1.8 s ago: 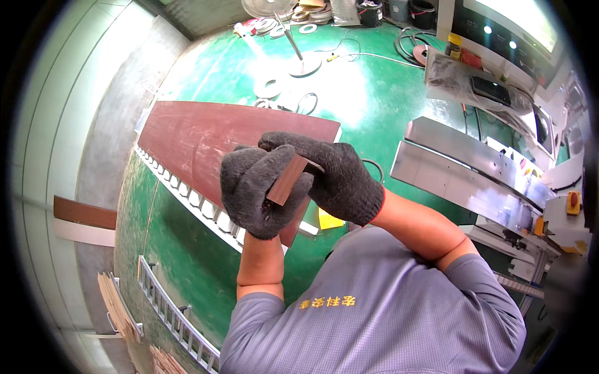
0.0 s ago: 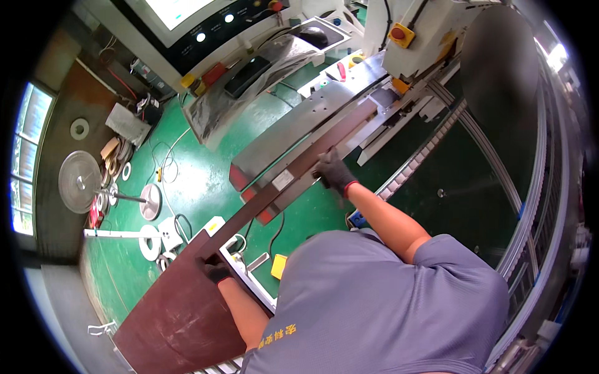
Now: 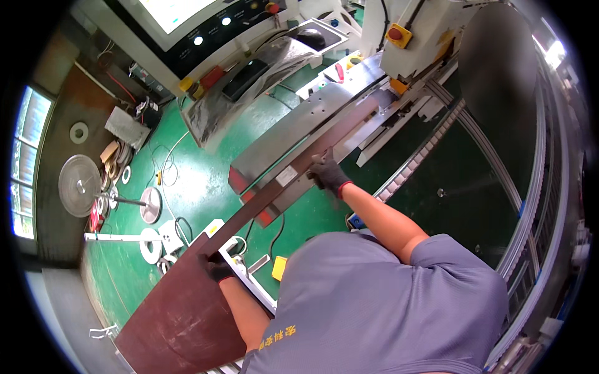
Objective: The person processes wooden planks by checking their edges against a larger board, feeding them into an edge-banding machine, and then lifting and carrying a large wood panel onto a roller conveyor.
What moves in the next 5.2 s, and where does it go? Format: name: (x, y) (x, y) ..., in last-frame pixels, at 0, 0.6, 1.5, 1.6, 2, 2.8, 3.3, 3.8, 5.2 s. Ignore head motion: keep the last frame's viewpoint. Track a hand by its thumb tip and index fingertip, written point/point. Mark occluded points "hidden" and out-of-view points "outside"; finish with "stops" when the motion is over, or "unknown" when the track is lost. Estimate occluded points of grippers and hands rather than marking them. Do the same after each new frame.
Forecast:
narrow brown wooden plank: (291, 172) (311, 130) (356, 87) (356, 87) (356, 87) hidden hidden hidden hidden
large reddish-brown wood panel: (175, 323) (175, 323) (175, 323) (175, 323) (175, 323) (181, 344) (173, 339) (193, 365) outside
left hand: (200, 254)/(202, 247) (256, 213)/(245, 203) (288, 291)/(287, 288) (300, 300)/(297, 299) (345, 322)/(346, 321) (349, 367)/(352, 366) (327, 365)/(329, 361) outside outside
right hand: (315, 164)/(327, 148) (351, 111)/(354, 111) (278, 194)/(268, 183) (278, 157)/(267, 138) (277, 148)/(273, 121) (257, 296)/(263, 295) (250, 277)/(256, 278) (354, 299)/(358, 304) (337, 355)/(346, 347)

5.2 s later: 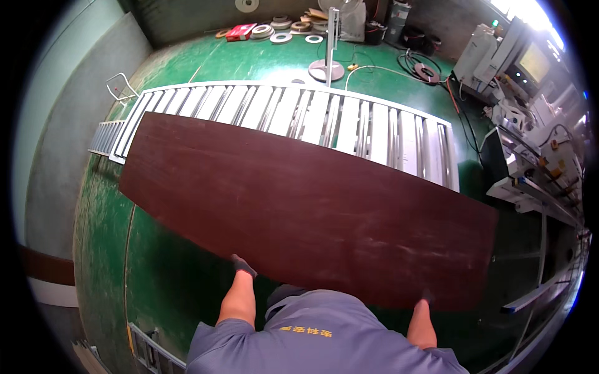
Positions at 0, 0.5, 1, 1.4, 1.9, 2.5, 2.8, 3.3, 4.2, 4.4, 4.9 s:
large reddish-brown wood panel: (304, 210) (335, 196) (392, 239) (374, 295) (356, 340) (418, 344) (470, 337) (511, 283) (504, 278) (508, 276) (518, 269)
left hand: (235, 253)/(248, 249) (287, 190)/(289, 191) (337, 184)/(338, 185) (365, 214)/(365, 211) (385, 274)/(385, 265) (421, 293)/(421, 284) (431, 295)/(435, 282) (474, 296)/(477, 298) (489, 242)/(489, 243) (491, 244)/(490, 245) (512, 249)/(506, 256)
right hand: (425, 282)/(427, 284) (352, 168)/(369, 169) (368, 193)/(388, 198) (393, 293)/(402, 295) (375, 366)/(390, 370) outside unknown

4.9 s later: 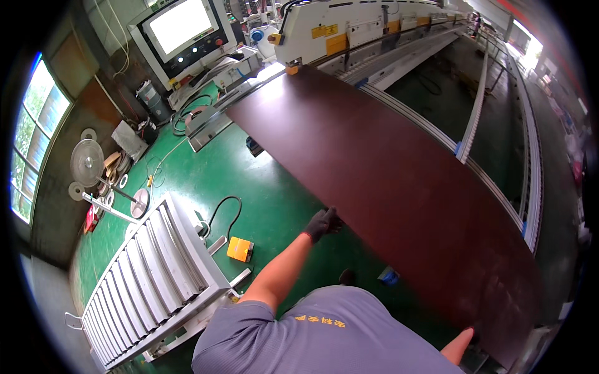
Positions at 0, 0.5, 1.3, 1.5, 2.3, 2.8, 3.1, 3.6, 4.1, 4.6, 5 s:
large reddish-brown wood panel: (398, 187) (411, 152) (449, 67) stops
left hand: (331, 208)/(335, 218) (257, 290)/(259, 292) (231, 268)/(234, 270) (238, 269)/(239, 272) (203, 129)/(198, 127) (205, 131)/(199, 131) (202, 136)/(198, 140) (211, 134)/(203, 122) (238, 141)/(240, 130) (242, 150)/(251, 141) (242, 146)/(251, 137)
right hand: (475, 316)/(484, 322) (414, 205)/(433, 193) (263, 134)/(265, 131) (266, 134)/(268, 134) (319, 121)/(334, 125) (323, 126)/(336, 127) (313, 122)/(324, 125) (274, 120)/(279, 117) (244, 131)/(248, 135) (251, 137)/(255, 141) (248, 139)/(252, 143)

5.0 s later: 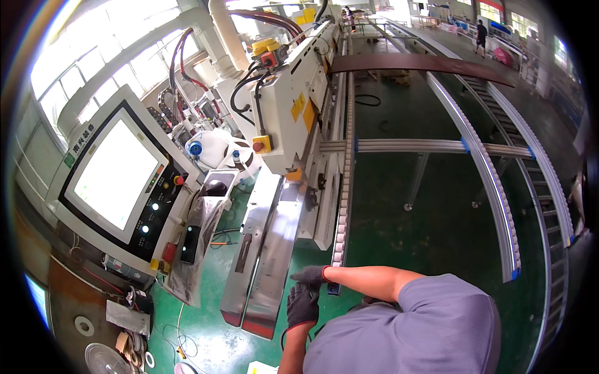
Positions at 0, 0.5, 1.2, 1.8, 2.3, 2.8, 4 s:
left hand: (313, 299)/(314, 283) (316, 296)/(314, 282) (287, 316)/(257, 298) (292, 311)/(289, 297) (271, 301)/(280, 296) (264, 300)/(275, 305) (237, 307)/(248, 307)
right hand: (296, 281)/(300, 280) (290, 277)/(297, 284) (278, 275)/(285, 278) (277, 307)/(273, 299) (274, 299)/(264, 277) (271, 285)/(255, 292) (266, 308)/(250, 313)

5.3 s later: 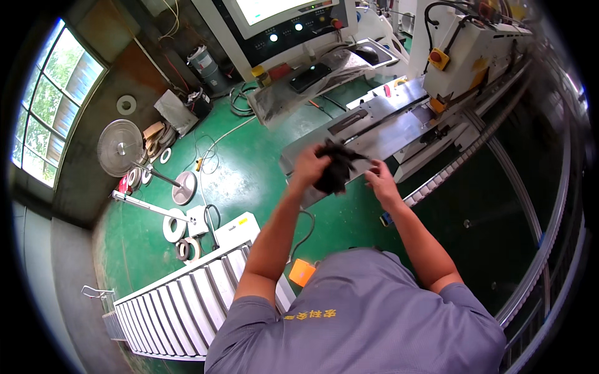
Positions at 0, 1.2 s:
left hand: (329, 159)/(327, 149) (290, 160)/(282, 165)
right hand: (368, 171)/(369, 164) (448, 173)/(465, 169)

